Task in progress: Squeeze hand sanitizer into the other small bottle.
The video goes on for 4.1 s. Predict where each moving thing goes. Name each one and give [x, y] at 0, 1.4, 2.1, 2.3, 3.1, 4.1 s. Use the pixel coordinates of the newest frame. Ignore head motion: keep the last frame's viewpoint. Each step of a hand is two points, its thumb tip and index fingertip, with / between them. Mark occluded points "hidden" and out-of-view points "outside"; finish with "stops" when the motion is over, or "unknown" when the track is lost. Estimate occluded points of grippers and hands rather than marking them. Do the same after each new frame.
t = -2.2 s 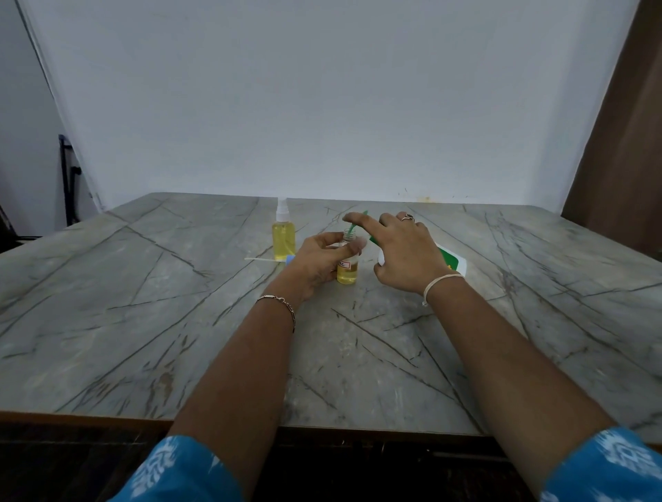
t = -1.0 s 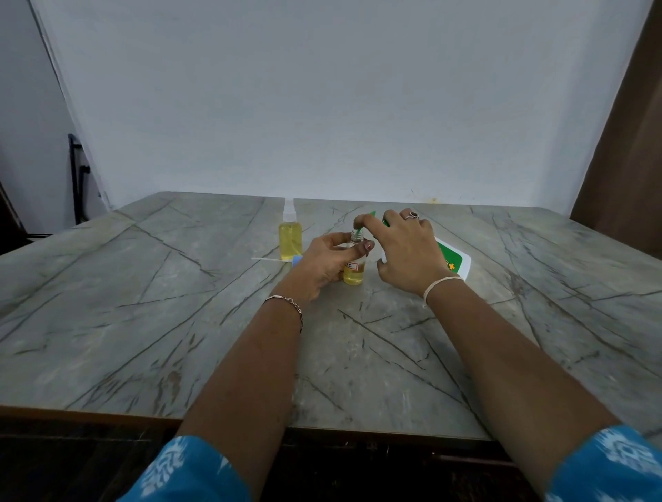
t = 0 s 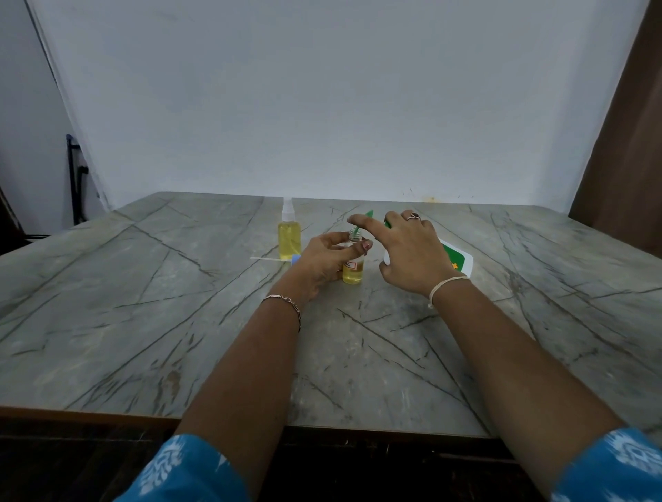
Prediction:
left hand: [371, 243]/[353, 238] [371, 275]/[361, 244] stops

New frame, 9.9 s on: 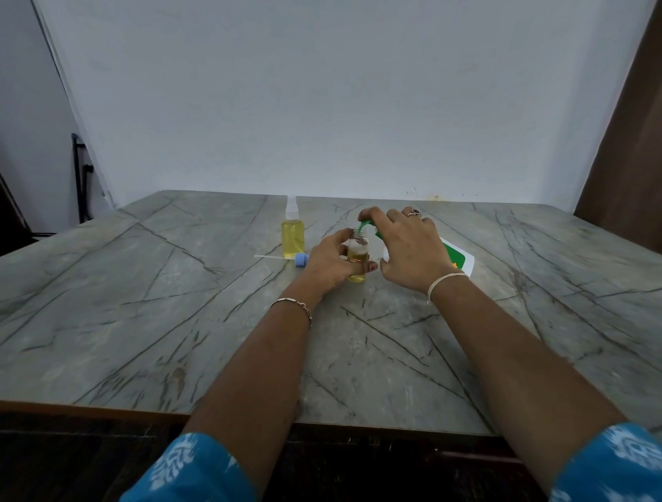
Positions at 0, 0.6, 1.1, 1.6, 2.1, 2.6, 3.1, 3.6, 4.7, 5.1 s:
right hand: [381, 259]/[367, 214] [381, 259]/[367, 214] [382, 259]/[362, 209] [383, 260]/[362, 210] [376, 259]/[365, 215] [381, 260]/[365, 214] [384, 260]/[362, 200] [381, 260]/[367, 213] [381, 261]/[359, 212] [381, 258]/[364, 220]

